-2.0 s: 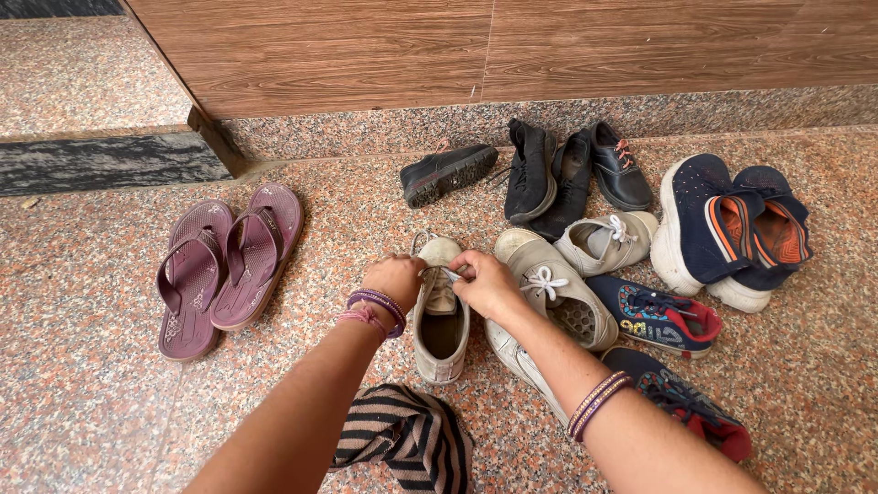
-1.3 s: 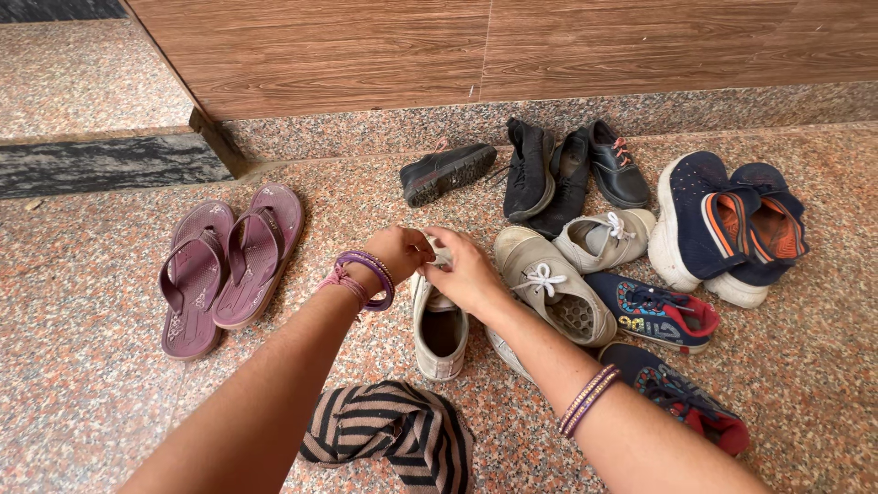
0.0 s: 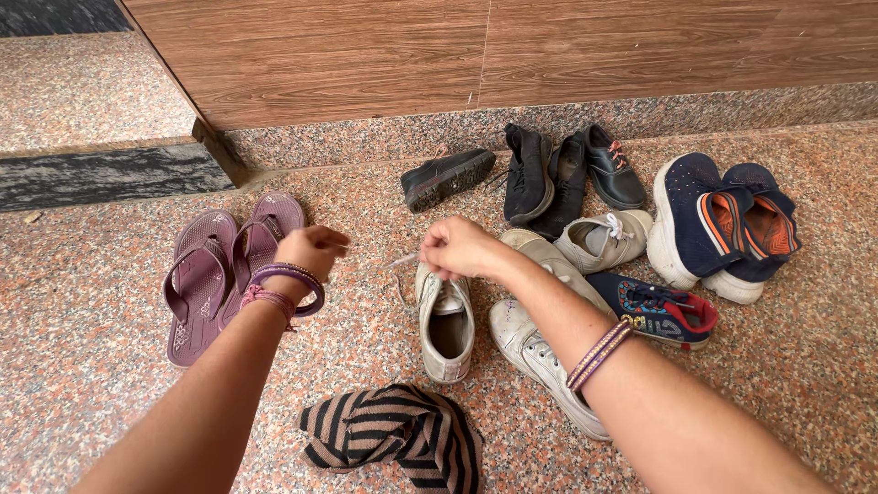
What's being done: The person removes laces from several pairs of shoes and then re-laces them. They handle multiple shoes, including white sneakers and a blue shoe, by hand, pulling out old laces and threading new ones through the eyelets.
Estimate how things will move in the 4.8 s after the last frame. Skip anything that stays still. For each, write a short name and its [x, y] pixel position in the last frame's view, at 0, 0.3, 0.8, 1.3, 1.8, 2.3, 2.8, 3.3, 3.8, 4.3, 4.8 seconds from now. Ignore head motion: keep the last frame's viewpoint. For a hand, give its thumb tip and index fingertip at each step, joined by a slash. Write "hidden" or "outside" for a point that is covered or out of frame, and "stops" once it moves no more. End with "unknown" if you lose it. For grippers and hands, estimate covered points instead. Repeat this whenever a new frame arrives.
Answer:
off-white canvas sneaker: [444, 313] [444, 313] [444, 313] [453, 313] [450, 271] [457, 237] [472, 234] [466, 243] stops
off-white canvas sneaker: [539, 365] [539, 365] [539, 365] [539, 365] [539, 365] [539, 365] [539, 365] [608, 386] [574, 370] [545, 370] [539, 375]
dirty grey-white shoelace: [402, 263] [383, 234] [355, 252] [329, 268] stops
dirty grey-white shoelace: [540, 353] [540, 353] [540, 353] [540, 353] [540, 353] [540, 353] [540, 353] [526, 351] [516, 337] [512, 341] [507, 333]
bright white shoelace: [548, 279] [548, 279] [548, 279] [548, 279] [549, 275] [535, 254] stops
left hand: [339, 251]/[347, 242] [377, 244]/[398, 255] [349, 254]/[329, 241] [446, 320]/[413, 314] [427, 261]/[421, 259] [433, 224]/[427, 222] [462, 251]/[448, 232] [504, 348]/[486, 319] [532, 385]/[491, 304] [510, 389]/[495, 306] [496, 330]/[499, 328]
right hand: [423, 254]/[421, 259] [399, 199]/[393, 202] [426, 263]/[425, 251] [528, 283]/[523, 278] [560, 296]/[557, 267] [553, 268]/[550, 243] [568, 329]/[541, 298] [553, 356]/[523, 322] [543, 349]/[526, 309] [548, 336]/[540, 326] [515, 347]/[523, 337]

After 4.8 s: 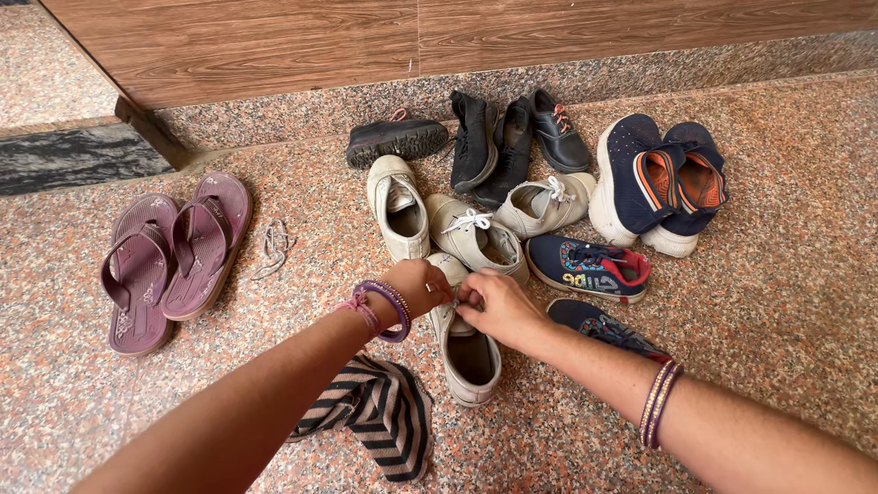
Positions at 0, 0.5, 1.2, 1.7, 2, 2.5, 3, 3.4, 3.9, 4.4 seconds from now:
dirty grey-white shoelace: [454, 299] [454, 299] [454, 299] [460, 288] [454, 274] [442, 290] [469, 287] [452, 298] [445, 303] [463, 299]
left hand: [445, 298]/[449, 295] [447, 301]/[440, 295] [449, 308]/[436, 300] [442, 298]/[433, 296] [443, 281]/[443, 288] [452, 236]/[442, 244] [416, 248]/[399, 224] [457, 336]/[422, 292] [442, 324]/[427, 320] [443, 321]/[425, 303]
right hand: [460, 312]/[468, 302] [463, 308]/[464, 299] [464, 312]/[470, 297] [487, 271]/[488, 272] [476, 240]/[473, 242] [454, 315]/[456, 308] [471, 227]/[482, 236] [484, 290]/[482, 280] [454, 316]/[454, 296] [477, 264]/[474, 256]

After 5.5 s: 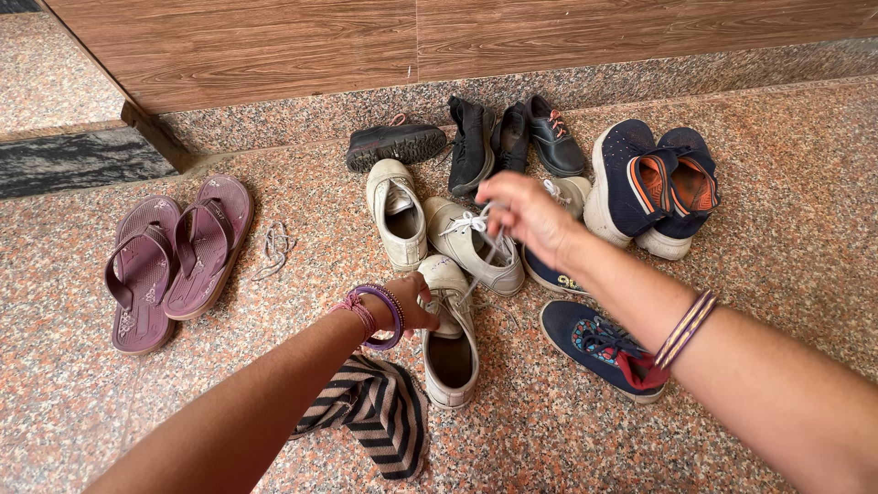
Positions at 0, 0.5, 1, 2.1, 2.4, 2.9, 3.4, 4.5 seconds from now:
dirty grey-white shoelace: [473, 281] [453, 295] [445, 302] [439, 297] [439, 295] [440, 295] [476, 251] [435, 290]
left hand: [434, 326]/[422, 302] [439, 317]/[439, 302] [439, 297]/[436, 288] [447, 323]/[414, 308] [434, 315]/[411, 309] [435, 316]/[411, 314] [443, 301]/[421, 297] [426, 267]/[421, 272]
right hand: [485, 191]/[485, 201] [464, 311]/[478, 297] [457, 330]/[471, 317] [453, 304]/[451, 296] [455, 305]/[459, 295] [447, 297]/[458, 299] [495, 169]/[519, 170] [452, 330]/[469, 318]

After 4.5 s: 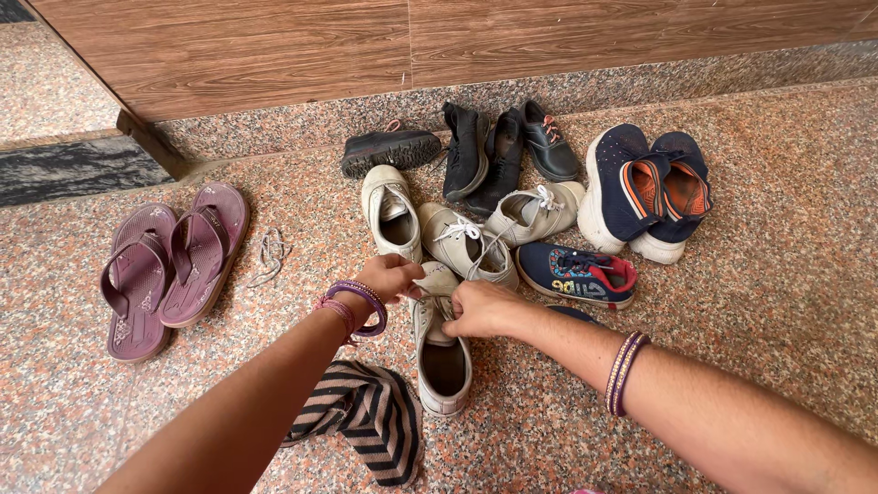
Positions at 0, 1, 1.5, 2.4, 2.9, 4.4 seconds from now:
dirty grey-white shoelace: [434, 294] [426, 292] [419, 261] [394, 215] [323, 227] [310, 263]
left hand: [424, 271]/[420, 276] [379, 252]/[388, 262] [375, 233]/[384, 245] [374, 218]/[394, 226] [279, 219]/[280, 219] [413, 267]/[401, 246]
right hand: [450, 334]/[467, 322] [418, 257]/[436, 267] [428, 272]/[432, 259] [400, 171]/[397, 180] [382, 234]/[383, 235] [454, 332]/[471, 324]

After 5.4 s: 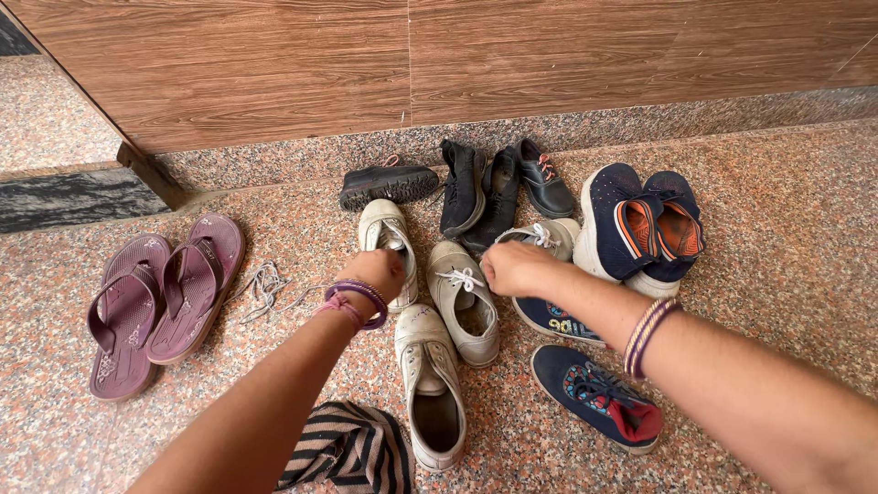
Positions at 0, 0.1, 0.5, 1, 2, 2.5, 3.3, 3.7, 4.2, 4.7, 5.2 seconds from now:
grey-beige canvas sneaker with patterned insole: [462, 301] [462, 301] [478, 300] [478, 311] [481, 320] [481, 313] [481, 315] [480, 315] stops
bright white shoelace: [462, 279] [462, 279] [473, 280] [480, 300] [485, 300] [479, 293] [482, 284] [478, 273] [493, 281] [479, 288] [471, 275]
left hand: [400, 269]/[398, 272] [417, 278]/[418, 278] [457, 284]/[454, 284] [466, 297]/[465, 296] [473, 313]/[464, 306] [456, 294]/[451, 296] [455, 296]/[454, 286] [447, 281]/[448, 280] [441, 272]/[447, 278] [434, 251]/[440, 246] [435, 233]/[435, 220]
right hand: [501, 282]/[496, 284] [494, 280]/[494, 277] [473, 298]/[478, 280] [486, 301]/[478, 302] [483, 317]/[487, 301] [474, 299]/[473, 289] [469, 298]/[479, 291] [463, 290]/[457, 272] [491, 254]/[492, 255] [497, 294]/[498, 289] [467, 292]/[470, 287]

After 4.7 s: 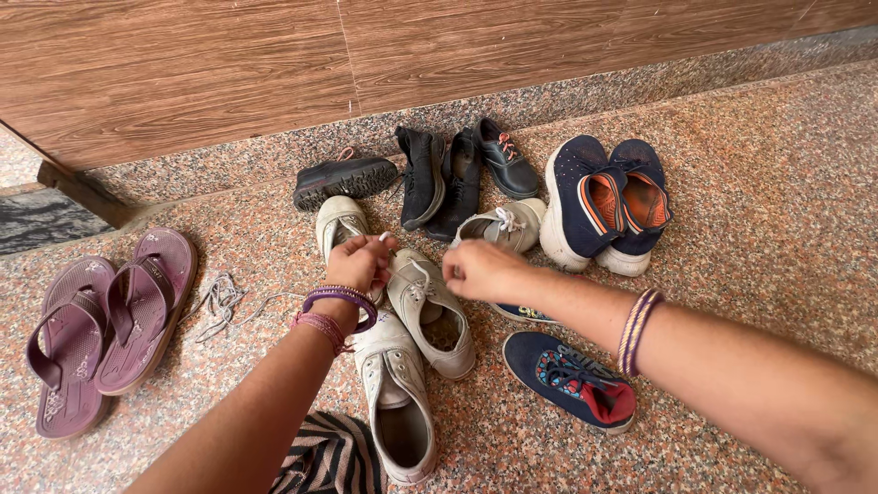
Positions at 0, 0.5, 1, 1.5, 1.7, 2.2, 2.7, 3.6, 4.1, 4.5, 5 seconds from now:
bright white shoelace: [418, 287] [414, 274] [426, 276] [391, 264] [403, 269] [413, 271] [421, 284] [435, 288] [429, 289] [420, 288] [428, 282]
left hand: [384, 249]/[390, 243] [383, 230]/[384, 216] [427, 296]/[424, 285] [423, 285]/[415, 285] [420, 284]/[412, 285] [422, 285]/[421, 282] [424, 293]/[423, 294] [441, 304]/[414, 297] [408, 301]/[396, 303] [417, 308]/[403, 307] [417, 313]/[403, 308]
right hand: [453, 287]/[455, 282] [425, 288]/[427, 282] [411, 254]/[419, 266] [424, 208]/[421, 211] [427, 297]/[424, 285] [430, 281]/[433, 290] [442, 288]/[443, 289] [459, 292]/[466, 278] [457, 300]/[465, 293] [432, 303]/[434, 277] [428, 264]/[425, 256]

